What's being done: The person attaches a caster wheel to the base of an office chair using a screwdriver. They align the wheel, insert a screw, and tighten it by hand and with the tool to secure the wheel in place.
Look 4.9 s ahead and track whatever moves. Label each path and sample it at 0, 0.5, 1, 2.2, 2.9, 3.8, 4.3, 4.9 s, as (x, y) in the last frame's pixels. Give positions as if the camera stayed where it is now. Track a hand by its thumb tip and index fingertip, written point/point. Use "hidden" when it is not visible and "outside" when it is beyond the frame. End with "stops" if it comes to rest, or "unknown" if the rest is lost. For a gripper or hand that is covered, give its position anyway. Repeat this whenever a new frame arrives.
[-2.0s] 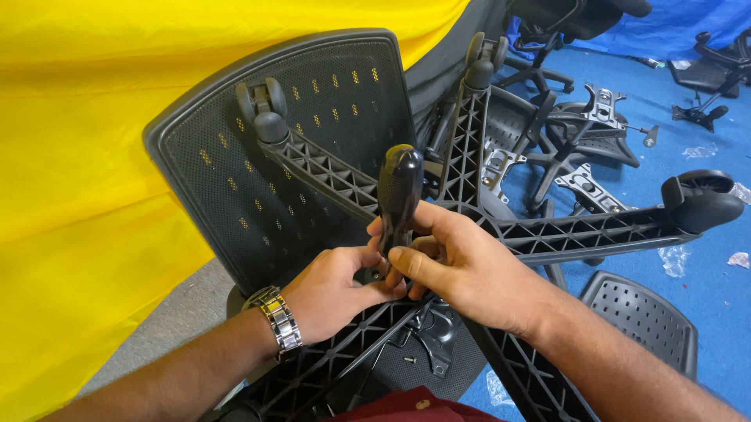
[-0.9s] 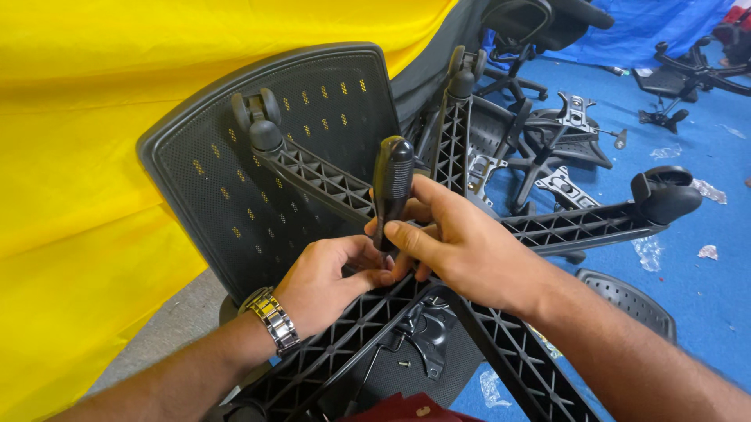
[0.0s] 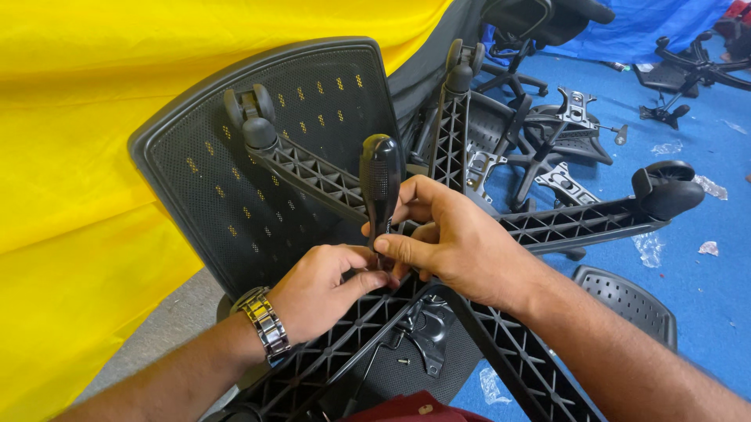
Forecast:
black-handled screwdriver: (380, 195) (378, 202) (384, 205) (390, 206) (383, 208) (393, 209) (387, 212) (387, 205)
left hand: (384, 279)/(393, 277) (381, 281)/(387, 278) (387, 289)/(386, 281) (385, 293)/(383, 278) stops
right hand: (385, 246)/(390, 224) (379, 246)/(372, 225) (373, 254)/(356, 224) (377, 254)/(364, 237) (375, 260)/(368, 235) (376, 262)/(373, 250) (376, 262)/(370, 239) (373, 255)/(366, 246)

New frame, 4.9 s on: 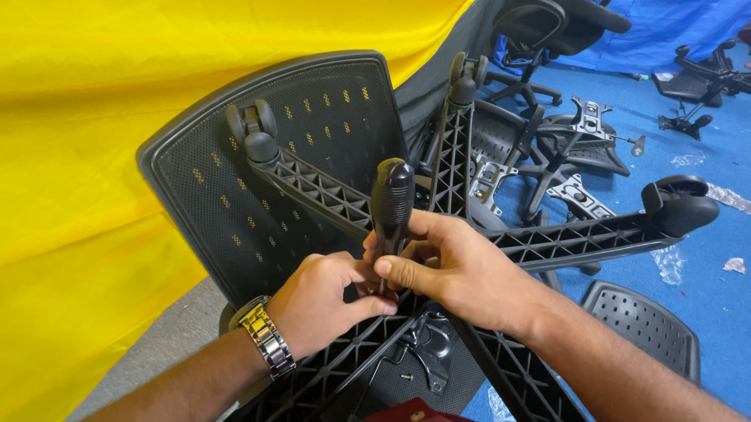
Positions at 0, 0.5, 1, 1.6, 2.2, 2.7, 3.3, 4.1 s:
right hand: (376, 268)/(369, 258) (380, 268)/(379, 250) (377, 272)/(384, 250) (372, 263)/(360, 233) (377, 271)/(371, 249) (379, 274)/(370, 248) (376, 271)/(369, 242) (376, 274)/(378, 261)

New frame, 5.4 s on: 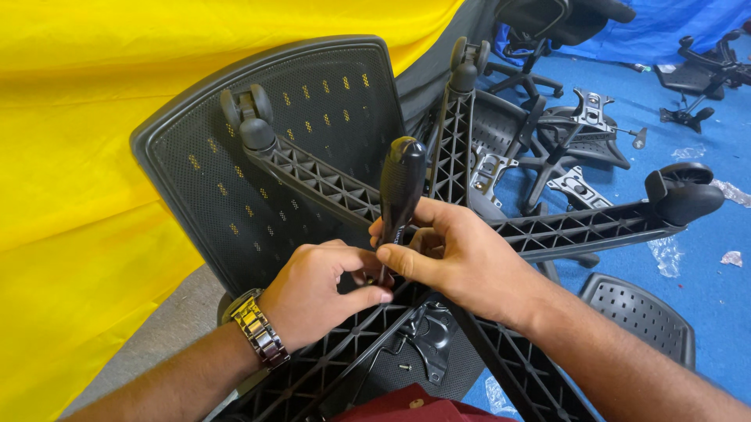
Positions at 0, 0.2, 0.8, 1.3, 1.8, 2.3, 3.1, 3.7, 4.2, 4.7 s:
right hand: (388, 259)/(380, 236) (379, 263)/(381, 244) (382, 259)/(373, 235) (382, 257)/(365, 231) (381, 255)/(367, 240) (382, 254)/(366, 238) (378, 255)/(367, 230) (382, 258)/(368, 240) stops

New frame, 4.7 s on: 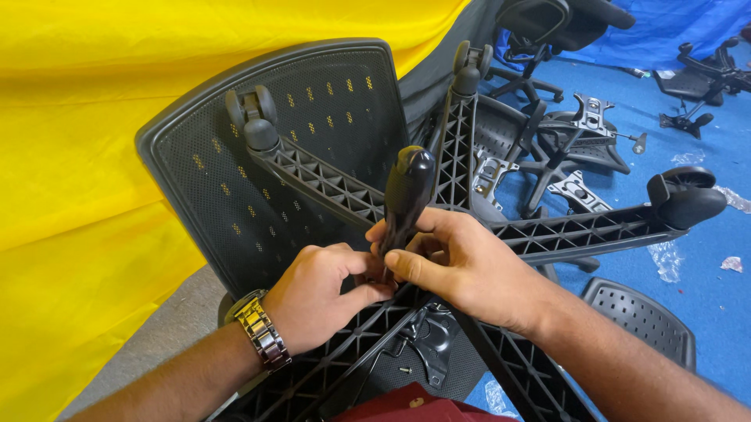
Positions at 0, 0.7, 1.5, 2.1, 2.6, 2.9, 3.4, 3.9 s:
black-handled screwdriver: (406, 203) (414, 210) (397, 215) (417, 206) (416, 201) (415, 203) (421, 185) (466, 158)
left hand: (386, 293)/(387, 280) (387, 300)/(385, 281) (393, 299)/(391, 284) (390, 295)/(389, 277) (393, 294)/(393, 279) (389, 294)/(389, 278) (392, 286)/(388, 265) (411, 279)/(414, 256)
right hand: (387, 261)/(371, 240) (387, 269)/(383, 246) (380, 269)/(366, 246) (383, 262)/(381, 245) (387, 260)/(375, 235) (386, 264)/(385, 244) (397, 238)/(387, 221) (435, 205)/(426, 185)

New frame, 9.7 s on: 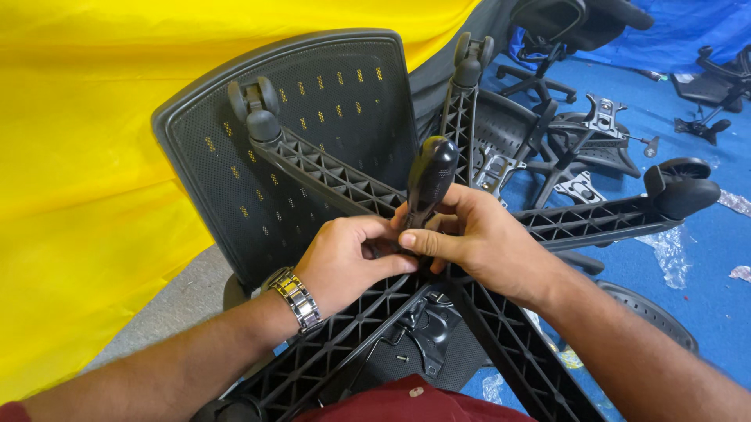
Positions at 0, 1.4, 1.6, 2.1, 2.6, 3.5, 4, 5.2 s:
left hand: (407, 265)/(405, 246) (420, 233)/(411, 206) (414, 238)/(417, 210) (424, 236)/(422, 215) (417, 235)/(419, 208) (412, 240)/(416, 208) (410, 221)/(413, 177) (439, 202)/(431, 153)
right hand: (403, 238)/(396, 222) (409, 208)/(409, 167) (410, 206)/(408, 169) (396, 212)/(412, 176) (410, 220)/(407, 178) (412, 218)/(407, 178) (409, 218)/(407, 182) (411, 232)/(404, 206)

